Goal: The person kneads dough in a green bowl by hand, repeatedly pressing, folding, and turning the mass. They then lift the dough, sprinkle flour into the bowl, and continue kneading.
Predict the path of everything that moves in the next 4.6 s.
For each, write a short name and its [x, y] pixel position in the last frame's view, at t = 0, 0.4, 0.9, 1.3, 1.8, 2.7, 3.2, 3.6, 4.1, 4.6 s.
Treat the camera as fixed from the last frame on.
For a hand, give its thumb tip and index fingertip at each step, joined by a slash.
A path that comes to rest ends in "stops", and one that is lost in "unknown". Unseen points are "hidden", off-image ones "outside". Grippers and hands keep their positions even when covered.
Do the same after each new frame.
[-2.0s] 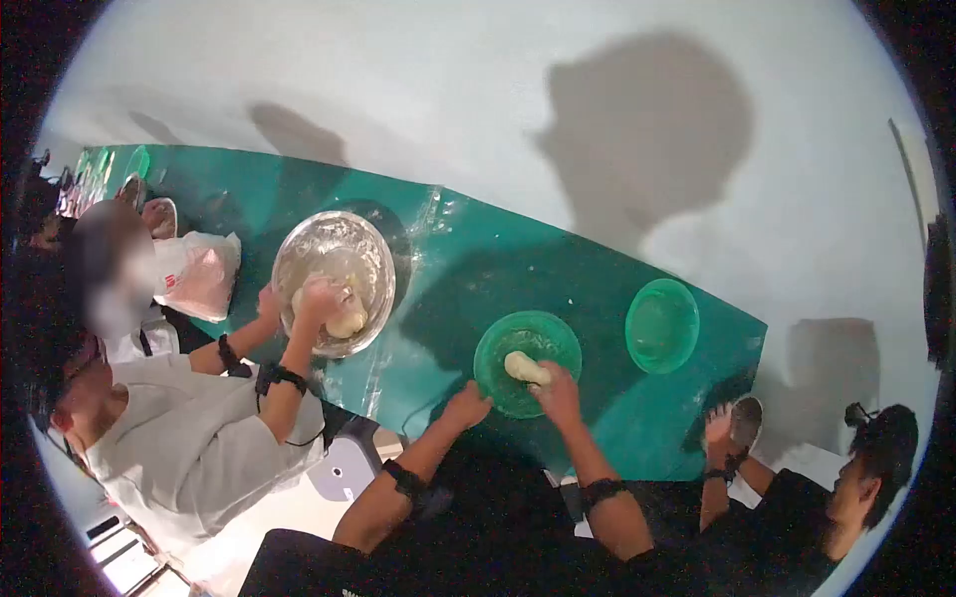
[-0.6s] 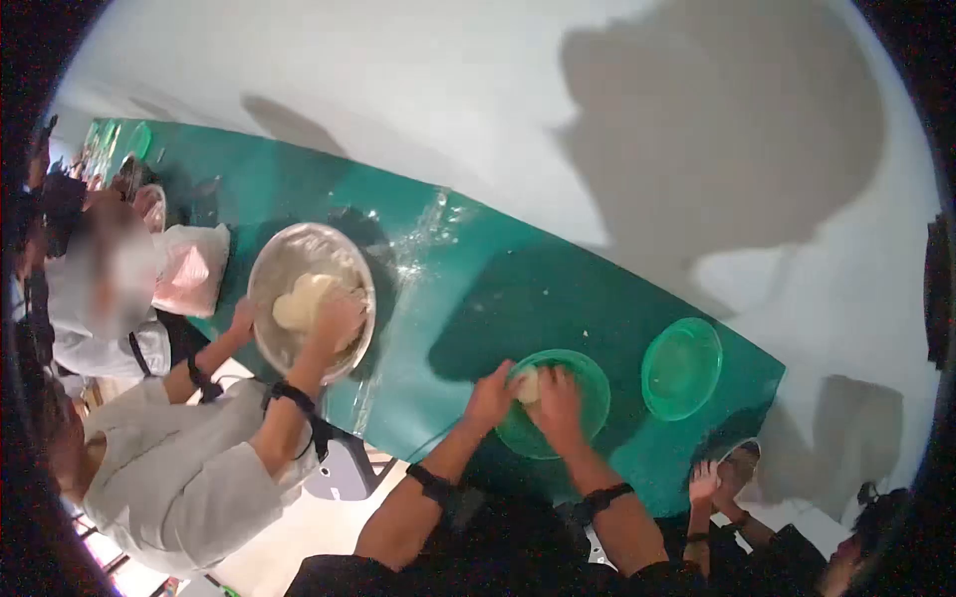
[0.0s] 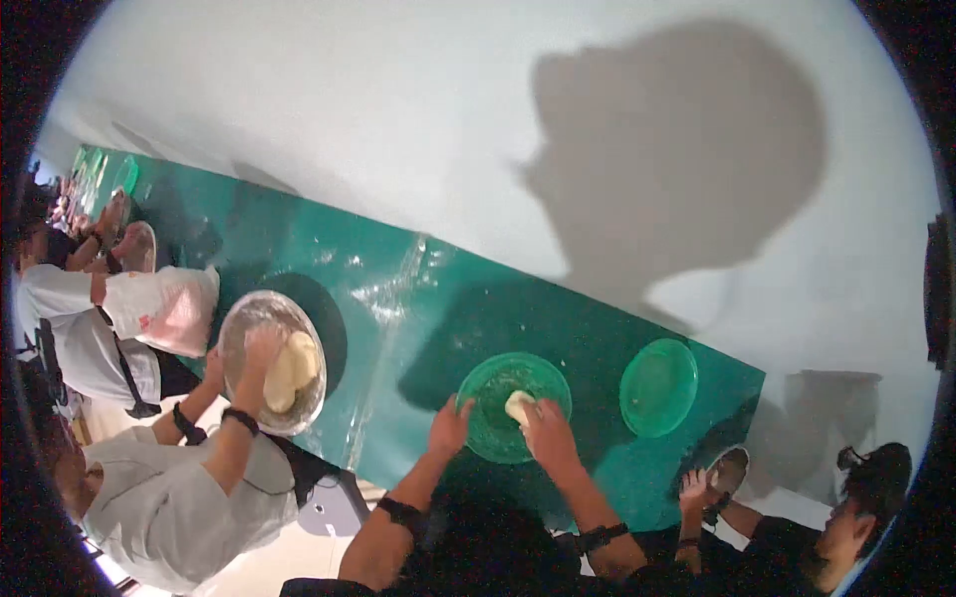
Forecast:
small dough ball: [520, 404] [489, 393] [510, 409] [531, 420] [516, 433] [533, 419] [516, 416] [503, 421] [531, 414] [504, 414]
green plastic mixing bowl: [514, 407] [513, 408] [514, 409] [526, 422] [528, 427] [537, 425] [534, 427] [534, 424] [532, 423] [518, 425]
left hand: [472, 400]/[460, 394] [472, 398]/[456, 391] [473, 402]/[457, 396] [485, 426]/[471, 417] [490, 433]/[475, 413] [501, 436]/[484, 414] [497, 439]/[485, 420] [483, 428]/[484, 422] [472, 421]/[487, 429] [479, 432]/[472, 426]
right hand: [521, 426]/[527, 401] [483, 409]/[496, 382] [510, 418]/[516, 411] [529, 460]/[539, 434] [525, 450]/[539, 428] [537, 429]/[540, 424] [523, 422]/[536, 410] [511, 396]/[521, 398] [495, 403]/[503, 395] [572, 385]/[538, 390]

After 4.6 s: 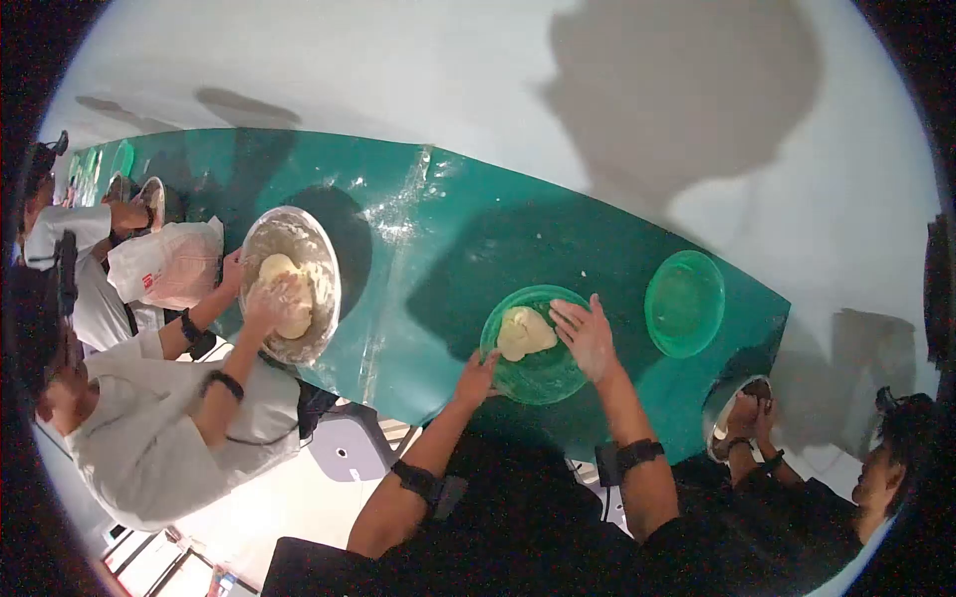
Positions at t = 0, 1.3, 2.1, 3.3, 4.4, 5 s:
small dough ball: [524, 333] [507, 299] [529, 341] [506, 333] stops
green plastic mixing bowl: [539, 345] [533, 324] [520, 328] [520, 340] stops
left hand: [498, 353]/[491, 348] [480, 330]/[483, 332] [468, 331]/[460, 326] [469, 366]/[465, 361] [468, 365]/[461, 355] [468, 361]/[463, 351]
right hand: [596, 296]/[558, 302] [487, 306]/[526, 280] [529, 326]/[548, 312] [505, 352]/[527, 312] [544, 359]/[552, 339] [510, 363]/[525, 314]

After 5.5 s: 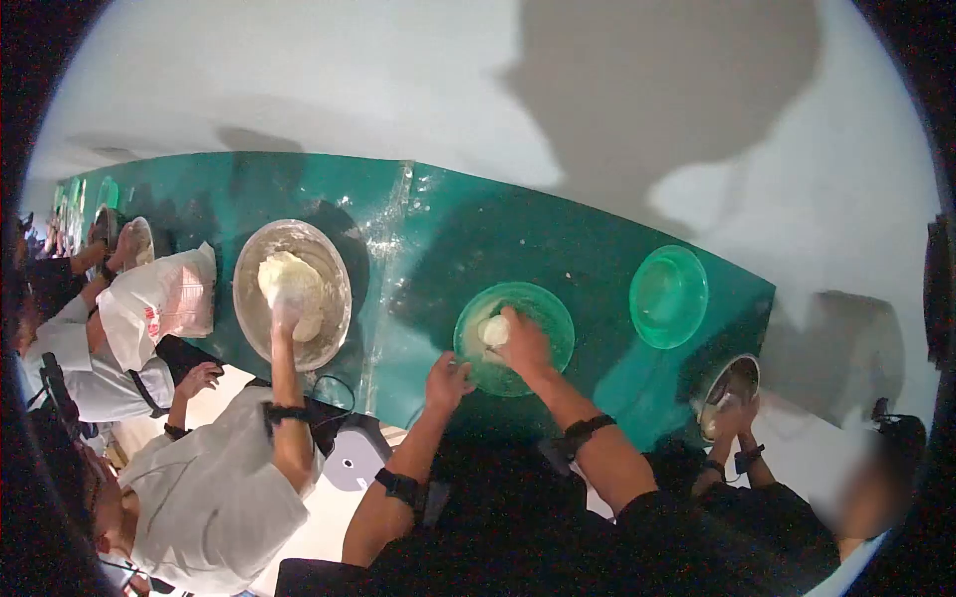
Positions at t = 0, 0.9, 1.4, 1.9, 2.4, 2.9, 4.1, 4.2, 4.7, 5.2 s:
small dough ball: [496, 331] [530, 344] [512, 320] [503, 325] [511, 355] [527, 304] [514, 324] [501, 324] [511, 304] [502, 309]
green plastic mixing bowl: [514, 339] [521, 330] [526, 338] [529, 341] [530, 346] [532, 325] [526, 331] [526, 331] [513, 302] [517, 301]
left hand: [468, 364]/[461, 359] [478, 355]/[471, 353] [477, 357]/[470, 351] [478, 356]/[471, 350] [477, 354]/[466, 346] [488, 347]/[479, 339] [484, 345]/[477, 340] [482, 344]/[476, 341] [469, 304]/[461, 300] [475, 284]/[475, 265]
right hand: [493, 348]/[504, 312] [490, 321]/[494, 307] [510, 348]/[507, 318] [499, 343]/[495, 320] [528, 350]/[526, 329] [523, 309]/[535, 290] [511, 330]/[519, 301] [502, 334]/[503, 303] [507, 313]/[504, 293] [497, 319]/[499, 297]

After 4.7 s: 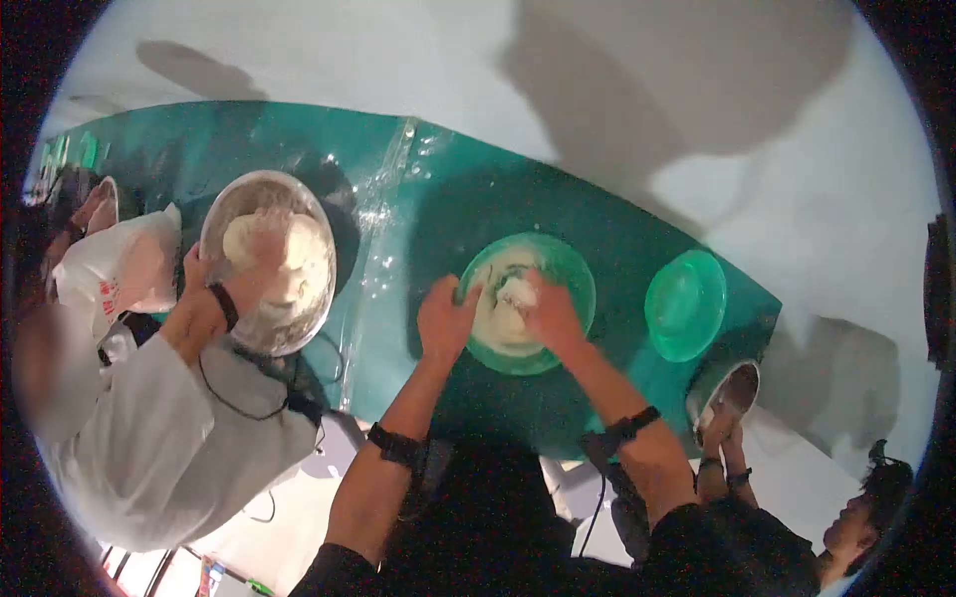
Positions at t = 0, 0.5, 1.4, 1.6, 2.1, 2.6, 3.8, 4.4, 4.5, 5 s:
small dough ball: [517, 300] [507, 306] [528, 290] [528, 300] [557, 323] [542, 333] [557, 340] [539, 316] [540, 311] [542, 299]
green plastic mixing bowl: [526, 303] [531, 301] [536, 299] [538, 302] [559, 307] [561, 315] [565, 315] stops
left hand: [469, 296]/[459, 290] [479, 274]/[481, 251] [486, 269]/[485, 255] [489, 270]/[485, 256] [516, 282]/[509, 262] [520, 282]/[518, 256] [526, 279]/[526, 260] [527, 280]/[520, 268] [530, 278]/[524, 268] [538, 274]/[527, 267]
right hand: [512, 310]/[511, 287] [501, 317]/[506, 291] [490, 275]/[500, 258] [511, 263]/[514, 255] [584, 275]/[574, 275] [543, 325]/[538, 296] [575, 356]/[556, 338] [534, 329]/[555, 297] [527, 324]/[548, 296] [525, 297]/[540, 285]

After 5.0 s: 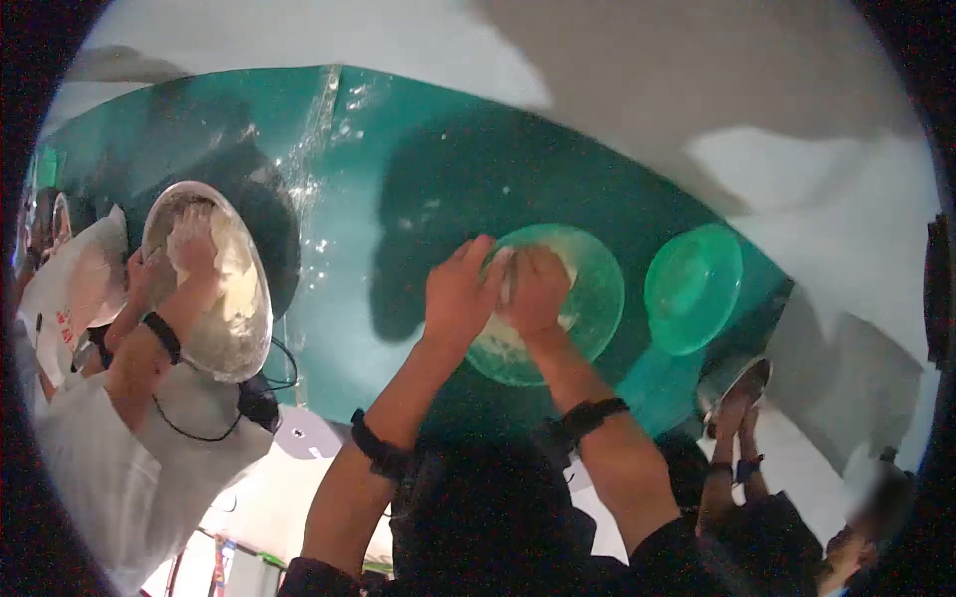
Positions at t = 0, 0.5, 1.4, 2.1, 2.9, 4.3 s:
small dough ball: [512, 284] [540, 350] [524, 325] [529, 319] [541, 338] [510, 330]
green plastic mixing bowl: [544, 303] [552, 312] [545, 318] [543, 314] [540, 332] [528, 328]
left hand: [502, 256]/[489, 246] [508, 261]/[488, 265] [511, 266]/[493, 264] [504, 262]/[488, 267] [504, 278]/[486, 275] [473, 292]/[461, 279]
right hand: [491, 280]/[510, 266] [550, 304]/[558, 286] [521, 298]/[541, 300] [499, 281]/[504, 282] [577, 284]/[546, 286] [512, 297]/[523, 293]

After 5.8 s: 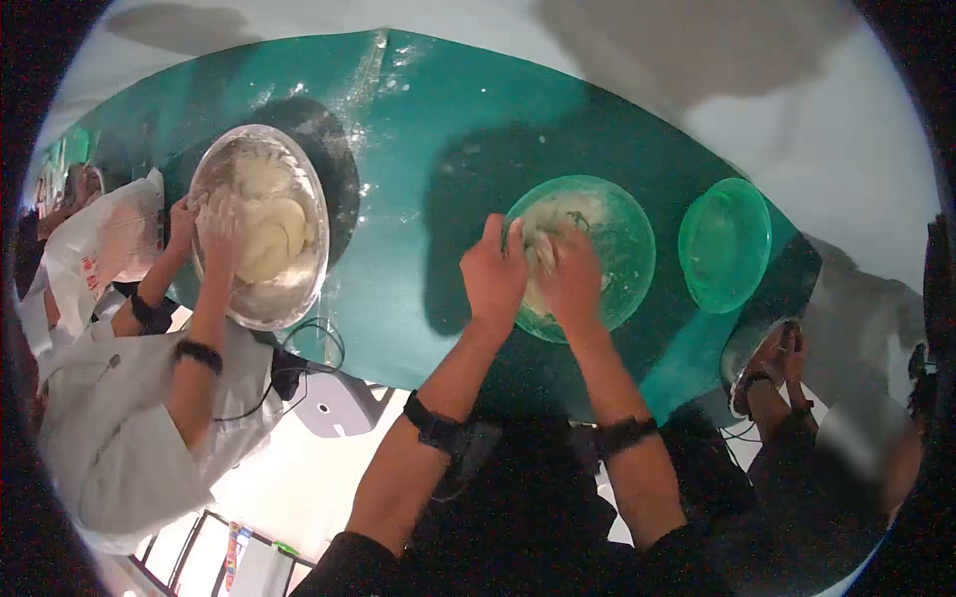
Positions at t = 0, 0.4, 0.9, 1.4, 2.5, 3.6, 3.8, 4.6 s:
small dough ball: [542, 273] [556, 300] [559, 251] [550, 276] [556, 257] [566, 295] [576, 272] [558, 265]
green plastic mixing bowl: [577, 258] [580, 263] [585, 264] [591, 265] [584, 266] [582, 282] stops
left hand: [517, 225]/[506, 229] [530, 220]/[514, 228] [547, 217]/[533, 223] [544, 215]/[531, 221] [544, 222]/[530, 218] [533, 245]/[519, 242] [540, 246]/[526, 243] [526, 233]/[531, 230]
right hand: [544, 244]/[550, 225] [561, 254]/[574, 255] [549, 226]/[569, 216] [550, 256]/[561, 239] [562, 217]/[574, 212] [567, 299]/[597, 265] [571, 284]/[598, 245] [553, 245]/[568, 237]

